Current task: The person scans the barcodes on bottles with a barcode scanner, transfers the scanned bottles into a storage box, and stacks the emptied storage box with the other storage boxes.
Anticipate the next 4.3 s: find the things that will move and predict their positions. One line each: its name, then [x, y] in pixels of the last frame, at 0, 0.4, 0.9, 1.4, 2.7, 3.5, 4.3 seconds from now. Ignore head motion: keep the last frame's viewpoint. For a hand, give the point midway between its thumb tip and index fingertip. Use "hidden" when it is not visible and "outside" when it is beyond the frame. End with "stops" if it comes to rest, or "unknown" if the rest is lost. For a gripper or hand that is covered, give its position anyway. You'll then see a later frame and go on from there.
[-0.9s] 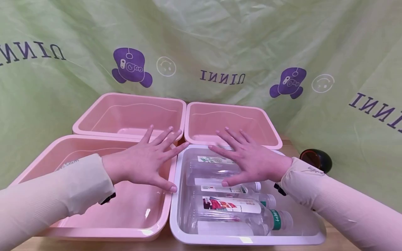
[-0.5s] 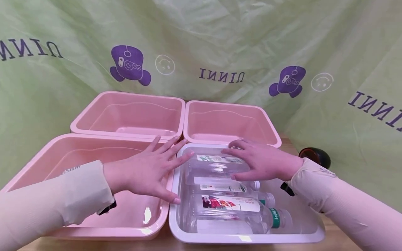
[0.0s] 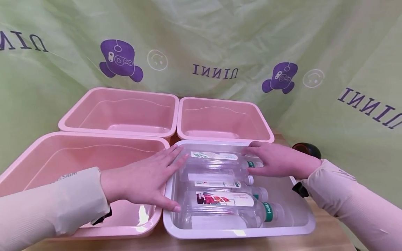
clear tea bottle with green flower label: [220, 163] [220, 163] [219, 163] [224, 149] [239, 142] hidden [320, 113]
right hand: [243, 165] [245, 167] [245, 173] [252, 136] [253, 118] unknown

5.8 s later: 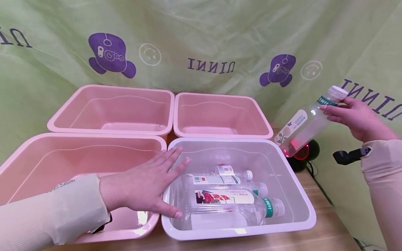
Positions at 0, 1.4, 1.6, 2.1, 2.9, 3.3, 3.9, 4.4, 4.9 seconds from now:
clear tea bottle with green flower label: [307, 125] [234, 110] [229, 115] [229, 120] hidden hidden [211, 132] stops
right hand: [325, 104] [252, 93] [249, 97] [250, 102] [245, 120] [243, 120] [247, 148] [250, 196] [249, 207]

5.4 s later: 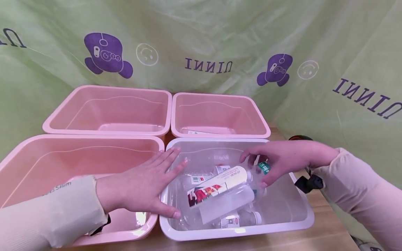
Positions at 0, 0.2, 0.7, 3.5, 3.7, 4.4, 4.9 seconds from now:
clear tea bottle with red picture label: [223, 193] [222, 190] [209, 178] hidden hidden [305, 107] [292, 89]
right hand: [251, 175] [253, 164] [230, 139] unknown

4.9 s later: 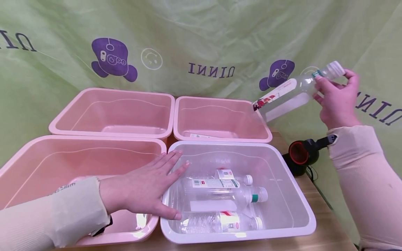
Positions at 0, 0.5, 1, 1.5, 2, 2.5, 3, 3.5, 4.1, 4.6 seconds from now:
clear tea bottle with red picture label: [293, 94] [248, 106] [234, 122] [225, 124] [211, 132] stops
clear tea bottle with colorful bird label: [220, 194] [220, 194] [220, 194] [220, 194] [220, 194] [220, 194] [220, 194] [220, 194] [214, 187] [210, 177]
right hand: [329, 72] [279, 87] [257, 103] [252, 116] [244, 121] [244, 136] [246, 188] [246, 194] [247, 181] [241, 156]

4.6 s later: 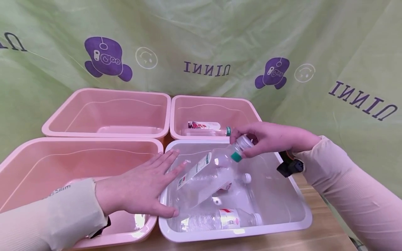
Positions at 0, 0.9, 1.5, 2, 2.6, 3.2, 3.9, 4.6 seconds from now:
clear tea bottle with colorful bird label: [208, 176] [222, 174] [226, 175] [236, 155] [269, 101] [302, 95] [303, 119] [300, 127]
right hand: [238, 153] [218, 146] [229, 150] [247, 130] [296, 79] [329, 79] [323, 99] [315, 107]

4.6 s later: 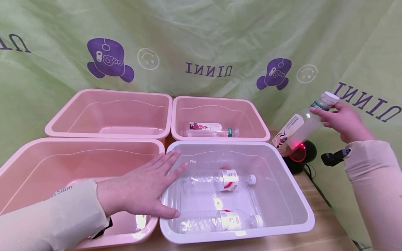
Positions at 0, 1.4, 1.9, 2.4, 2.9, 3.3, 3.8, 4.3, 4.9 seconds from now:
clear tea bottle with colorful bird label: [301, 128] [300, 115] [303, 92] [264, 99] [231, 110] [221, 115] [214, 126] [213, 129] [213, 129]
right hand: [317, 108] [318, 94] [329, 77] [287, 83] [254, 93] [247, 98] [238, 114] [246, 113] [240, 131]

